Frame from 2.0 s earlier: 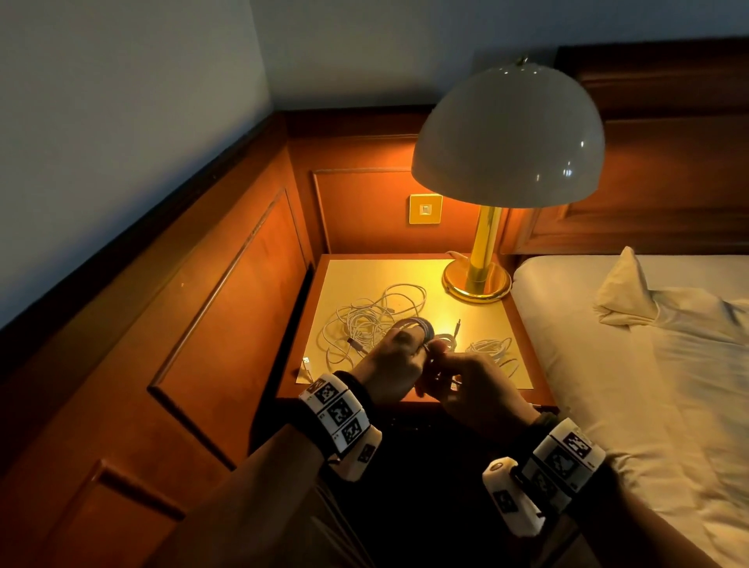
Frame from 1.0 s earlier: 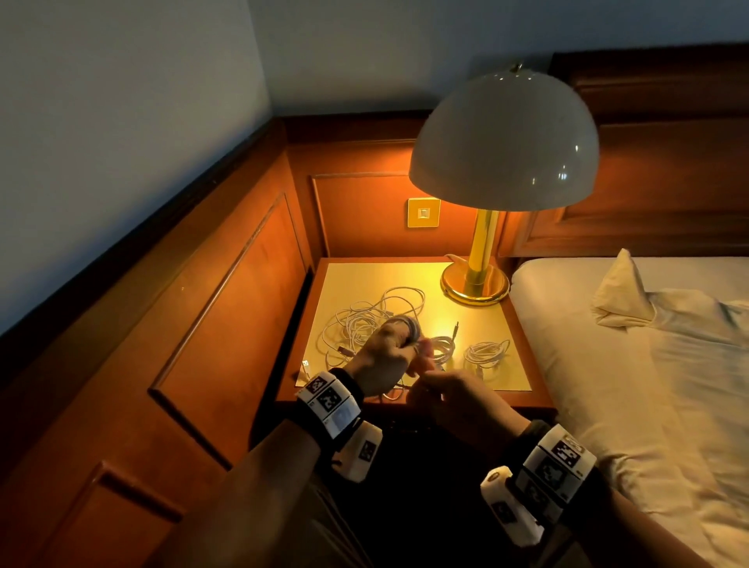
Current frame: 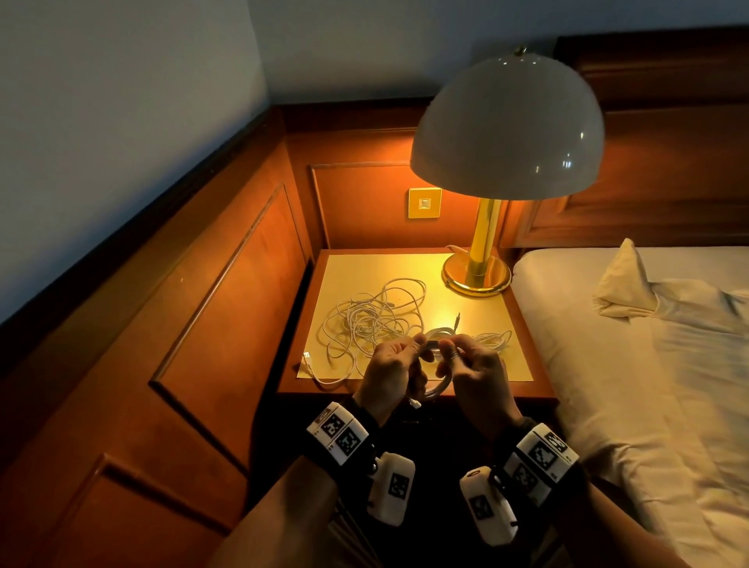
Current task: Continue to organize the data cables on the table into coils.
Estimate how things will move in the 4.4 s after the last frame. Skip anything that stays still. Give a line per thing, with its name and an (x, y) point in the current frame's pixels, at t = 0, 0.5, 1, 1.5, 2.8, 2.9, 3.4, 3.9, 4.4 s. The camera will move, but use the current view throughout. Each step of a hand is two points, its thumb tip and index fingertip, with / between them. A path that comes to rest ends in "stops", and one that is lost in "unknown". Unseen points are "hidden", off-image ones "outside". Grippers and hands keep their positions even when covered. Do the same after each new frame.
white data cable: (435, 369) (430, 364) (426, 363) (427, 355) (436, 354) (433, 356) (427, 353) (424, 366) (436, 353)
left hand: (416, 334)/(431, 359) (416, 328)/(421, 351) (412, 326)/(420, 349) (414, 323)/(418, 345) (407, 355)/(412, 358) (401, 346)/(403, 350) (410, 341)/(409, 338) (424, 352)/(415, 340) (427, 367)/(437, 354)
right hand: (448, 345)/(434, 345) (451, 335)/(438, 328) (427, 345)/(425, 351) (428, 351)/(431, 354) (453, 329)/(457, 341) (449, 331)/(453, 344) (442, 332)/(448, 344) (439, 342)/(432, 366) (449, 334)/(437, 361)

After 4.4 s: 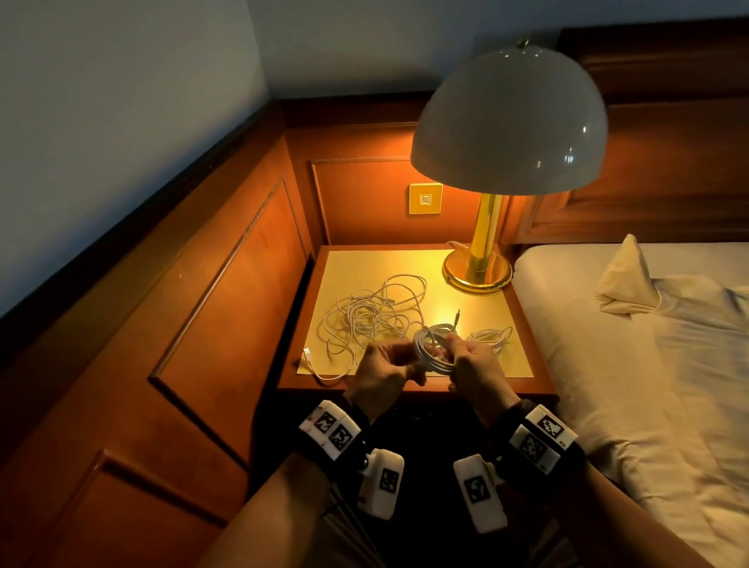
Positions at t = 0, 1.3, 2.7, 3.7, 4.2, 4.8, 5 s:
white data cable: (435, 349) (439, 376) (481, 309) stops
white data cable: hidden hidden hidden (376, 292) (373, 306) (342, 267) (338, 250)
left hand: (427, 363)/(437, 350) (414, 371)/(430, 373) (413, 332)/(402, 332) (373, 262)/(373, 267) (369, 321)/(371, 290) (302, 250)/(316, 258) (317, 277)/(314, 278)
right hand: (449, 330)/(436, 357) (450, 363)/(447, 380) (501, 309)/(508, 309) (380, 314)/(377, 319) (378, 317)/(376, 317) (372, 302)/(366, 308) (381, 288)/(370, 285)

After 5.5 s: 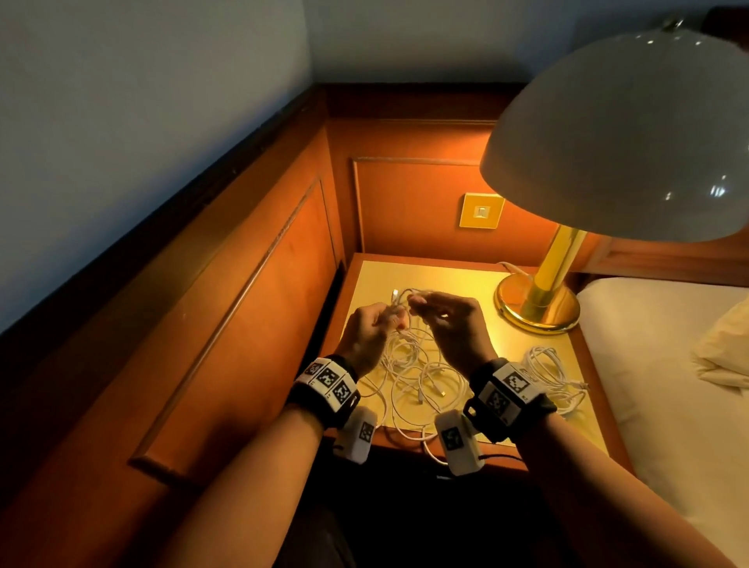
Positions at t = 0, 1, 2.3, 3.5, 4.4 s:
white data cable: (407, 305) (443, 475) (504, 487) (478, 496) (485, 460)
left hand: (402, 306)/(401, 327) (435, 438)/(446, 454) (515, 496)/(515, 480) (507, 446)/(525, 486) (491, 416)/(510, 484)
right hand: (416, 302)/(410, 302) (469, 470)/(467, 472) (524, 463)/(522, 467) (505, 435)/(481, 445) (506, 453)/(508, 436)

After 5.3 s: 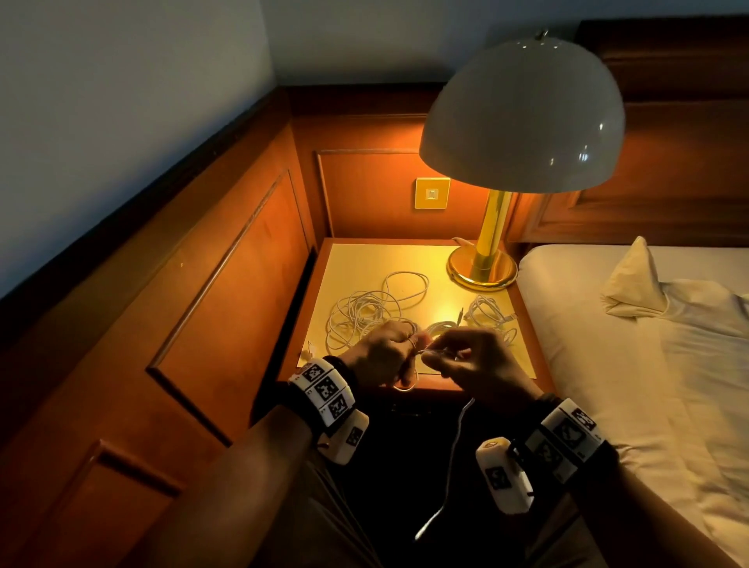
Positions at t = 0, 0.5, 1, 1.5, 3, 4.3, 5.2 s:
white data cable: (413, 351) (426, 364) (413, 350) (431, 359) (390, 338) (424, 350) (428, 338)
left hand: (420, 335)/(418, 359) (433, 332)/(459, 348) (422, 343)/(420, 356) (430, 331)/(446, 351) (392, 304)/(407, 310) (411, 324)/(422, 340) (420, 307)/(422, 313)
right hand: (423, 358)/(426, 357) (425, 337)/(420, 327) (423, 373)/(418, 369) (440, 333)/(425, 326) (424, 374)/(427, 370) (449, 333)/(439, 328) (424, 338)/(435, 332)

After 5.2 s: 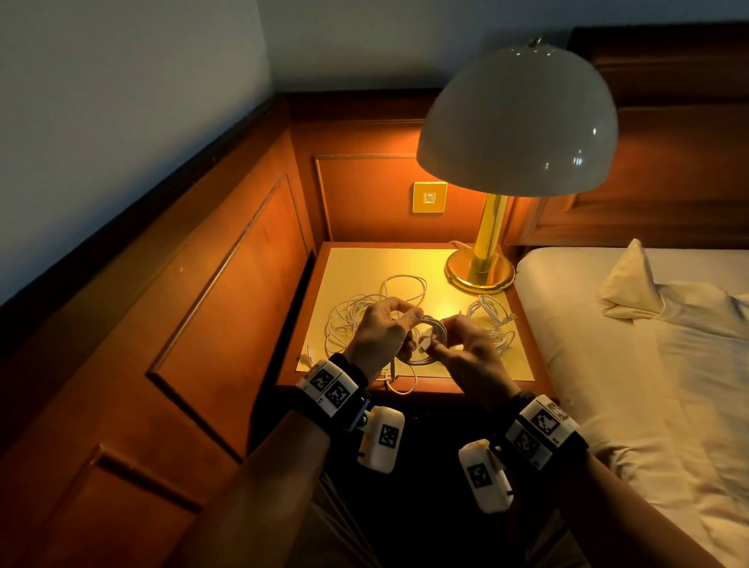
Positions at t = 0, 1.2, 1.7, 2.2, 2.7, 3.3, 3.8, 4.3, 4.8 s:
white data cable: (426, 341) (433, 351) (431, 344) (430, 345) (441, 331) (446, 329) (443, 343) (462, 337) (450, 341)
left hand: (418, 310)/(420, 316) (401, 336)/(402, 340) (430, 330)/(424, 327) (431, 338)/(408, 330) (417, 338)/(418, 315) (420, 339)/(436, 335) (420, 356)/(432, 366) (439, 352)/(445, 364) (430, 347)/(445, 365)
right hand: (422, 341)/(433, 335) (445, 328)/(444, 329) (448, 321)/(446, 326) (447, 322)/(437, 329) (460, 307)/(443, 318) (469, 306)/(454, 314) (462, 318)/(447, 327) (476, 305)/(461, 314) (465, 312)/(457, 314)

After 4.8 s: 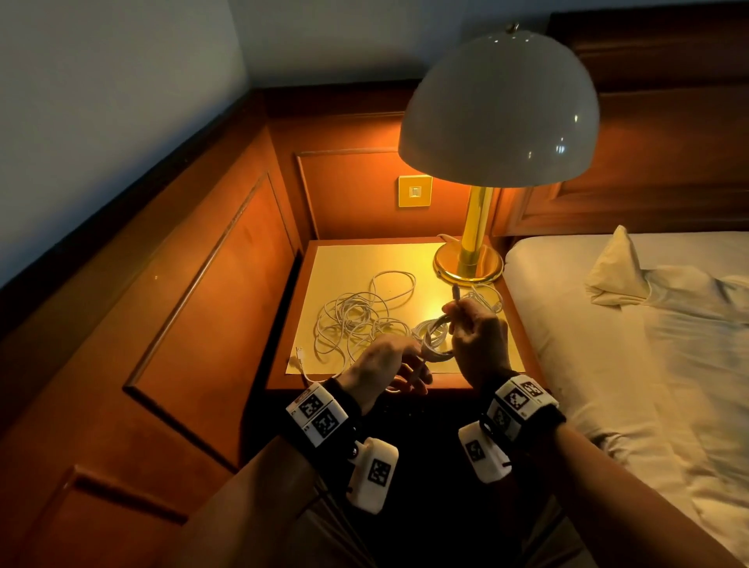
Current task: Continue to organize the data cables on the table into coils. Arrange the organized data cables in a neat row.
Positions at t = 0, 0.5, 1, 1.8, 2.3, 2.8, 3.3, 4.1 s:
white data cable: (485, 297) (485, 297) (474, 299) (469, 268) (402, 352) (403, 363) (406, 362) (445, 339)
white data cable: (438, 337) (427, 319) (426, 298) (426, 306) stops
left hand: (417, 344)/(433, 362) (409, 316)/(415, 332) (413, 299)/(417, 304) (426, 264)/(427, 274) (387, 334)/(391, 321) (394, 339)/(399, 327) (376, 319)/(381, 315) (331, 332)/(337, 330)
right hand: (452, 307)/(444, 309) (444, 315)/(443, 319) (474, 300)/(488, 290) (487, 269)/(486, 272) (420, 343)/(414, 318) (414, 356)/(416, 348) (431, 368)/(428, 366) (479, 330)/(462, 319)

